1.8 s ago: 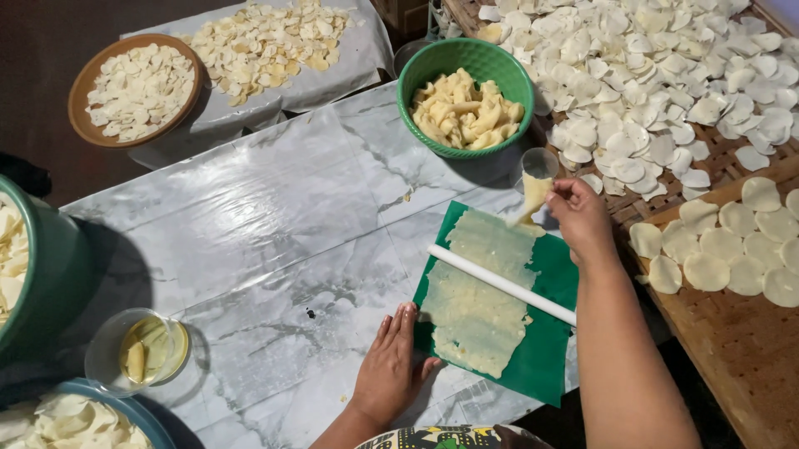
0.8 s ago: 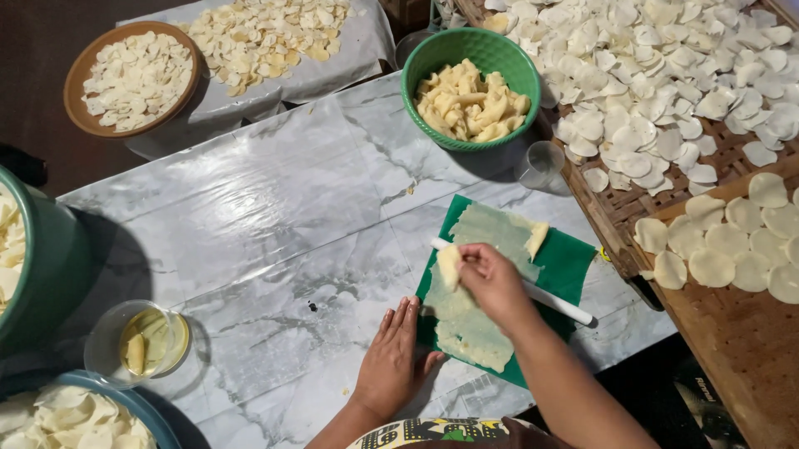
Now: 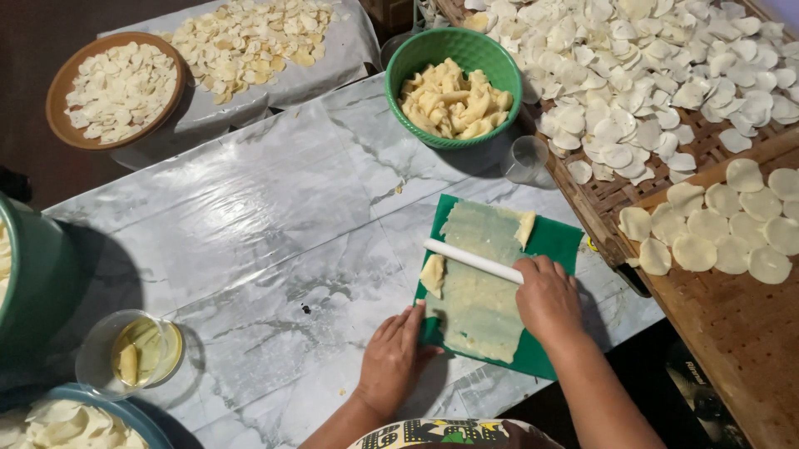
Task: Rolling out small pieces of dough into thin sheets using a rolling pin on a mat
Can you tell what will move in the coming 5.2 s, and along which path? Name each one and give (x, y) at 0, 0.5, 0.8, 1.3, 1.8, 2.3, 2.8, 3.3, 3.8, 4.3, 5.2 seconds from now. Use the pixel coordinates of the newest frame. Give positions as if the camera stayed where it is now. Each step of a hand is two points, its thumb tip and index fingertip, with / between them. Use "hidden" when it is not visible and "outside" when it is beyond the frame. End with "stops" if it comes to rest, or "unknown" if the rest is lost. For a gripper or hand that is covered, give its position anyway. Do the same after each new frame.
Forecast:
white rolling pin: (499, 269) (478, 277) (473, 280) (470, 280) (476, 304) (464, 314) (460, 272) (459, 273) (460, 281) (458, 315) (449, 252)
left hand: (443, 348)/(419, 304) (415, 266)/(406, 231) (422, 259)/(411, 222) (414, 279)/(406, 236) (417, 281)/(398, 242) (417, 277)/(405, 239) (420, 228)/(406, 190) (411, 252)/(401, 208) (414, 233)/(398, 191) (411, 303)/(400, 262) (404, 224)/(391, 194)
right hand: (524, 285)/(517, 270) (486, 290)/(471, 262) (472, 297)/(481, 256) (467, 298)/(479, 255) (480, 289)/(489, 252) (495, 322)/(485, 309) (469, 266)/(478, 236) (466, 271)/(480, 236) (484, 241)/(496, 210) (479, 316)/(490, 279) (454, 251)/(470, 217)

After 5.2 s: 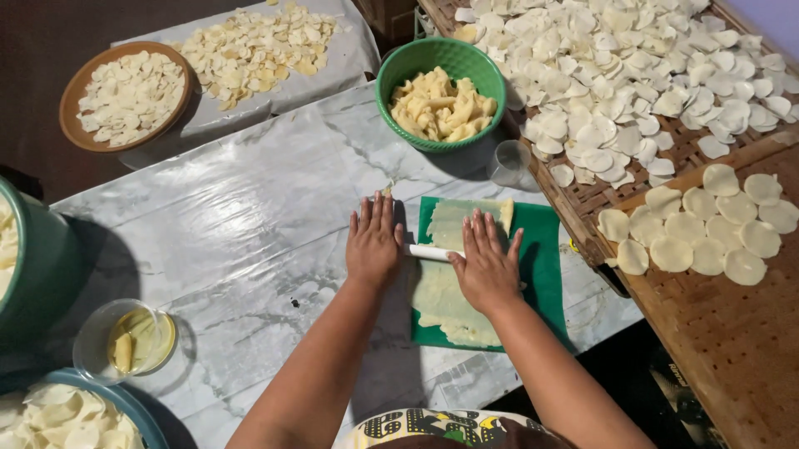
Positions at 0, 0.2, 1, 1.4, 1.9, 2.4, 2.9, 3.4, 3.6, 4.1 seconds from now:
white rolling pin: (443, 254) (442, 245) (443, 280) (443, 300) (441, 327) (454, 326) (448, 250) (443, 232) stops
left hand: (400, 226)/(387, 196) (404, 202)/(388, 172) (400, 234)/(383, 197) (388, 266)/(377, 223) (397, 306)/(384, 265) (367, 334)/(391, 306) (391, 253)/(402, 224) (392, 241)/(401, 213) stops
right hand: (449, 254)/(466, 220) (452, 228)/(463, 196) (463, 249)/(478, 218) (475, 276)/(490, 244) (462, 323)/(471, 286) (520, 280)/(514, 266) (463, 264)/(470, 236) (482, 124)/(494, 102) (472, 128)/(477, 117) (461, 107)/(452, 93)

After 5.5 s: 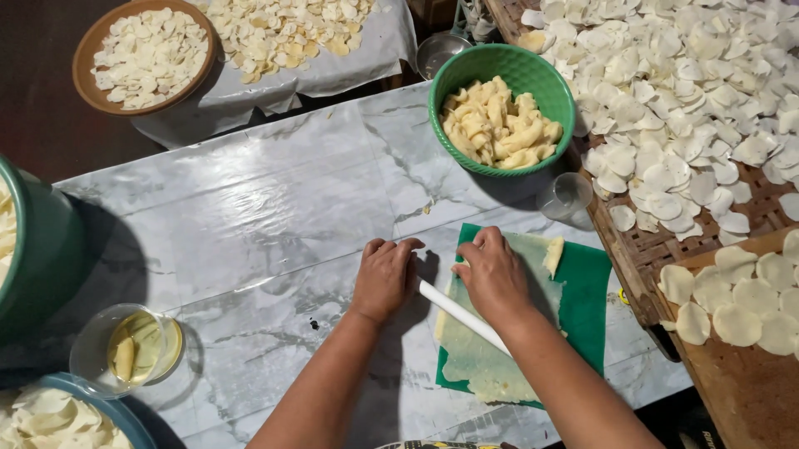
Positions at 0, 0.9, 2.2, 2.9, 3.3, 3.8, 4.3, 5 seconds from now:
white rolling pin: (464, 317) (470, 264) (473, 277) (474, 273) (472, 275) (474, 261) (480, 261) (477, 246)
left hand: (415, 257)/(419, 246) (413, 228)/(412, 210) (441, 238)/(419, 200) (434, 234)/(419, 198) (437, 229)/(418, 194) (434, 235)/(425, 198) (435, 237)/(424, 202) (437, 243)/(447, 215)
right hand: (458, 271)/(462, 255) (497, 282)/(496, 258) (507, 296)/(493, 268) (480, 277)/(507, 238) (497, 288)/(493, 268) (493, 289)/(498, 253) (488, 281)/(494, 251) (506, 264)/(500, 240)

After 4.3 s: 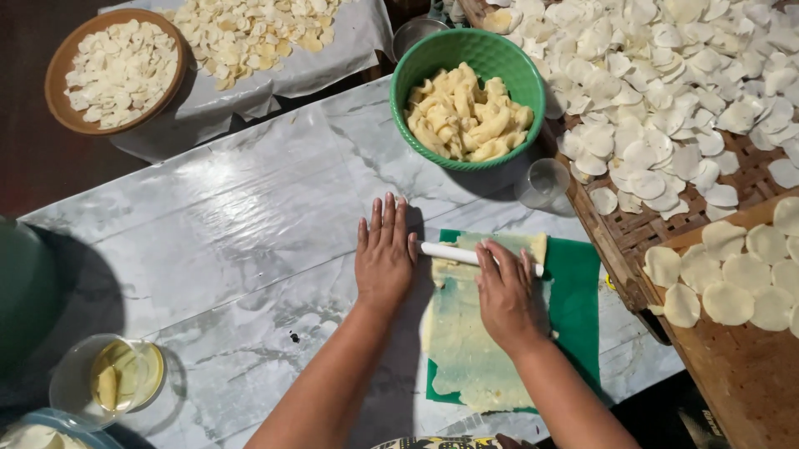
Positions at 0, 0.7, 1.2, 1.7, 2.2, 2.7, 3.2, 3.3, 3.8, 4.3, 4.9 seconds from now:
white rolling pin: (463, 256) (458, 240) (453, 243) (454, 269) (449, 296) (450, 314) (453, 325) (458, 330) (458, 363) (543, 321) (473, 311)
green mat: (517, 322) (517, 322) (517, 322) (517, 322) (517, 322) (517, 322) (517, 322) (517, 322) (517, 322) (507, 324) (473, 327)
thin dough sheet: (487, 321) (487, 321) (487, 321) (487, 321) (487, 321) (487, 321) (487, 321) (487, 321) (487, 321) (483, 323) (449, 325)
left hand: (415, 235)/(401, 200) (415, 241)/(423, 212) (421, 205)/(407, 168) (413, 257)/(402, 217) (405, 265)/(392, 223) (406, 287)/(396, 243) (414, 325)/(427, 295) (430, 325)/(429, 282) (418, 353)/(407, 308) (399, 366)/(386, 320) (387, 369)/(366, 319)
right hand: (473, 275)/(476, 244) (490, 257)/(482, 233) (464, 232)/(484, 200) (460, 290)/(482, 244) (465, 289)/(486, 249) (464, 299)/(481, 260) (503, 345)/(490, 321) (501, 339)/(499, 311) (480, 374)/(489, 333) (585, 371)/(589, 339) (512, 356)/(504, 321)

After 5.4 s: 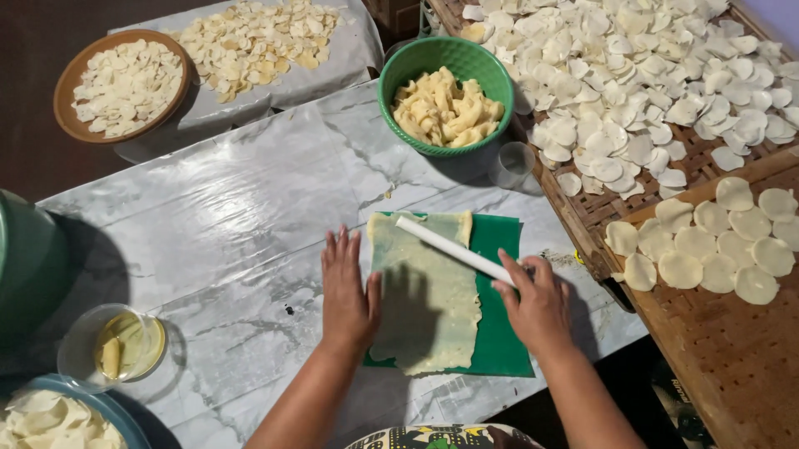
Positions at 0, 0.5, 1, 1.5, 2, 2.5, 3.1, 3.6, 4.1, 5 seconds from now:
white rolling pin: (469, 258) (472, 247) (468, 229) (474, 259) (479, 229) (480, 228) (482, 230) (478, 229) (471, 226) (469, 208)
elongated lump of dough: hidden hidden hidden hidden hidden hidden (461, 104) (507, 198) (493, 275) (485, 278)
left hand: (380, 272)/(356, 234) (427, 245)/(421, 207) (435, 199)/(416, 171) (432, 273)/(421, 236) (444, 213)/(427, 188) (439, 216)/(426, 185) (440, 217)/(427, 187) (443, 223)/(430, 191) (438, 224)/(448, 210) (407, 232)/(426, 208)
right hand: (497, 286)/(499, 256) (488, 279)/(490, 242) (476, 223)/(497, 192) (481, 300)/(501, 253) (448, 137)/(447, 122) (440, 85)/(443, 85) (464, 113)/(464, 100) (525, 212)/(536, 209) (490, 283)/(509, 286) (509, 312)/(515, 294)

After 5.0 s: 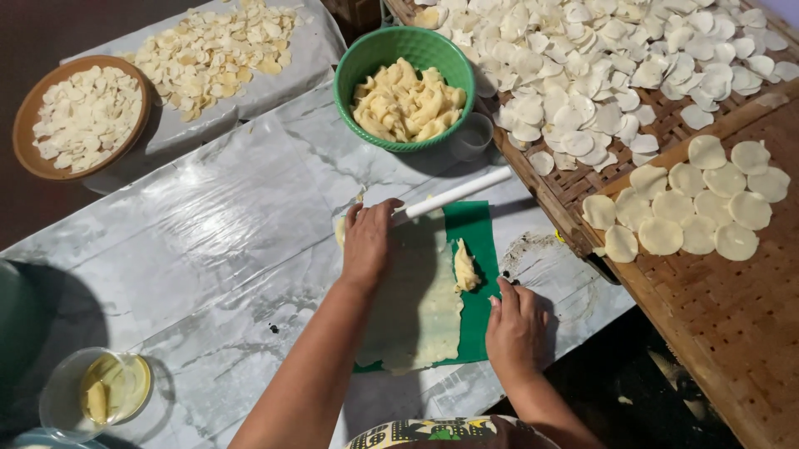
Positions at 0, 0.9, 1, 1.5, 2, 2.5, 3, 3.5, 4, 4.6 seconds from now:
white rolling pin: (442, 200) (467, 266) (465, 262) (463, 268) (466, 285) (468, 287) (469, 280) (467, 266) (464, 255) (478, 281)
left hand: (382, 231)/(399, 205) (427, 252)/(421, 209) (430, 246)/(415, 202) (430, 244)/(409, 203) (432, 255)/(411, 215) (430, 258)/(414, 217) (432, 254)/(415, 214) (431, 234)/(411, 196) (421, 234)/(402, 192) (438, 281)/(418, 243)
right hand: (495, 299)/(499, 281) (490, 250)/(503, 261) (493, 242)/(506, 260) (492, 250)/(512, 218) (499, 274)/(507, 256) (494, 287)/(509, 254) (492, 285)/(508, 249) (500, 278)/(499, 251) (487, 242)/(497, 216) (508, 290)/(498, 268)

